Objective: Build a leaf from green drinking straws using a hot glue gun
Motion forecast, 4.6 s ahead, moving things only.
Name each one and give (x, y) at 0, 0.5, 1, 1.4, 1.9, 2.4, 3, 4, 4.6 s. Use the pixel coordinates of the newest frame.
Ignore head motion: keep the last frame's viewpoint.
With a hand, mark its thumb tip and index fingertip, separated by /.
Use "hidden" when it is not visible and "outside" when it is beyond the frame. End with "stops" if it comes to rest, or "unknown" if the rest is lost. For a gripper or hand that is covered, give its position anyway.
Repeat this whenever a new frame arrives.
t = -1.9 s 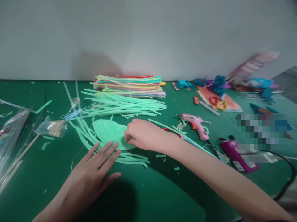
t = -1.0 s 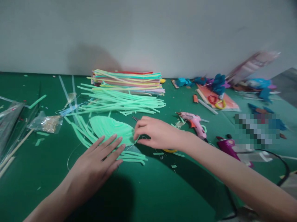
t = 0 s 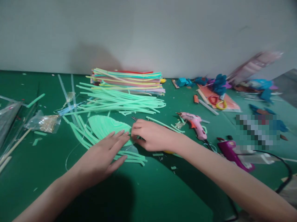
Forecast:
green straw leaf: (109, 129) (111, 138) (105, 135) (105, 131) (105, 131) (105, 131) (107, 131) (108, 131) (109, 131)
left hand: (125, 156)/(129, 138) (109, 189)/(115, 163) (107, 179)/(111, 160) (107, 168)/(107, 150) (107, 169)/(107, 148) (105, 167)/(104, 143) (104, 167)/(109, 145) (104, 166)/(112, 146) (103, 167)/(112, 147)
right hand: (136, 140)/(136, 142) (135, 150)/(134, 152) (114, 154)/(113, 149) (109, 148)/(107, 142) (105, 146)/(107, 145) (104, 146)/(108, 144) (113, 148)/(115, 146) (124, 145)/(126, 146) (126, 144)/(129, 148)

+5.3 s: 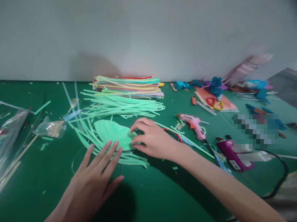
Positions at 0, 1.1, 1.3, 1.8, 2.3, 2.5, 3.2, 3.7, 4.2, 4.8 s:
pink hot glue gun: (194, 123) (194, 123) (194, 123) (194, 123) (194, 123) (194, 123) (194, 121) (176, 131) (160, 144) (160, 145)
left hand: (120, 174)/(124, 150) (130, 173)/(131, 149) (129, 174)/(129, 149) (107, 158)/(109, 157) (126, 174)/(131, 152) (124, 169)/(130, 152) (122, 168)/(130, 154) stops
right hand: (134, 145)/(134, 146) (132, 148)/(134, 145) (134, 141)/(135, 141) (151, 136)/(149, 136) (146, 148)/(146, 150) (177, 121)/(180, 128) (189, 123)/(197, 125) (170, 134)/(173, 135) (161, 146)/(163, 148) (162, 146)/(164, 149)

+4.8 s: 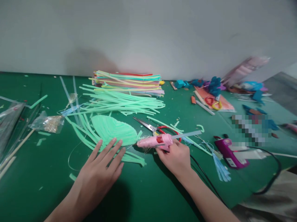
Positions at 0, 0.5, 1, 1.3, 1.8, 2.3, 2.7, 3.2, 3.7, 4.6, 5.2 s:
pink hot glue gun: (160, 142) (160, 142) (160, 143) (160, 142) (159, 144) (157, 145) (157, 145) (184, 125) (189, 116) stops
left hand: (123, 163)/(127, 151) (122, 162)/(127, 150) (123, 162)/(127, 150) (123, 163)/(127, 151) (124, 163)/(127, 147) (123, 163)/(127, 149) (123, 163)/(127, 148) (124, 163)/(126, 149) (116, 159)/(121, 143) (127, 172)/(127, 144) (127, 173)/(129, 145)
right hand: (162, 143)/(163, 146) (163, 143)/(164, 148) (163, 143)/(164, 149) (163, 143)/(164, 150) (162, 144)/(161, 145) (160, 145)/(158, 143) (161, 145)/(157, 142) (174, 130)/(183, 122) (185, 120)/(192, 122) (141, 147)/(142, 149) (143, 144)/(142, 144)

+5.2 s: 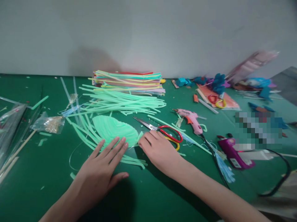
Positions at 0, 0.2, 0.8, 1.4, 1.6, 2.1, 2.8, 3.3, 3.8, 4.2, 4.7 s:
green straw leaf: (115, 130) (114, 130) (112, 130) (111, 131) (111, 131) (112, 130) (113, 130) (112, 131) (111, 131) (111, 132) (108, 130)
left hand: (127, 173)/(129, 146) (127, 173)/(129, 146) (127, 175)/(128, 146) (127, 174)/(129, 146) (127, 174)/(129, 147) (127, 172)/(130, 146) (127, 174)/(131, 148) (126, 173)/(131, 148) (127, 176)/(130, 149) (122, 176)/(124, 148) (108, 160)/(112, 152)
right hand: (143, 144)/(142, 145) (144, 143)/(142, 144) (133, 139)/(134, 141) (137, 143)/(133, 137) (135, 142)/(135, 141) (133, 139)/(131, 141) (138, 140)/(135, 140) (131, 138)/(135, 143) (135, 140)/(133, 133) (133, 136)/(129, 136) (119, 150)/(117, 145)

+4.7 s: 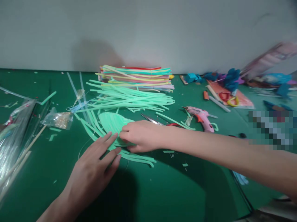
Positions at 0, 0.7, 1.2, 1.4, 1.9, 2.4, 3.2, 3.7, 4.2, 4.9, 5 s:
left hand: (118, 157)/(121, 149) (111, 164)/(120, 150) (111, 165)/(120, 150) (122, 165)/(126, 144) (133, 171)/(140, 150) (132, 169)/(140, 149) (132, 169)/(139, 148) stops
right hand: (128, 147)/(125, 142) (123, 143)/(121, 143) (125, 142)/(122, 140) (143, 145)/(140, 141) (146, 142)/(146, 144) (147, 141)/(146, 143) (147, 142)/(143, 142) (142, 145)/(146, 145) (143, 148)/(144, 146) (142, 148)/(145, 146) (140, 148)/(145, 146)

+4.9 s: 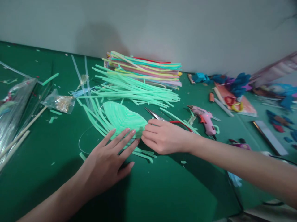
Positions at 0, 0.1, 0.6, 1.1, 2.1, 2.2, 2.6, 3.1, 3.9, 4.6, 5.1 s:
green straw leaf: (124, 120) (124, 119) (123, 119) (121, 118) (121, 116) (121, 116) (120, 115) (117, 115) stops
left hand: (133, 160)/(142, 141) (134, 161)/(141, 141) (133, 160)/(140, 143) (133, 160)/(141, 142) (115, 141)/(121, 125) (115, 142)/(119, 122) (115, 143)/(120, 124) (106, 144)/(103, 146) stops
right hand: (144, 140)/(147, 138) (143, 139)/(147, 138) (140, 138)/(144, 138) (139, 131)/(139, 129) (124, 138)/(126, 131) (122, 137)/(125, 131) (120, 134)/(126, 131) (115, 131)/(119, 131) (117, 132)/(121, 131) (114, 132)/(118, 133) (112, 130)/(117, 131)

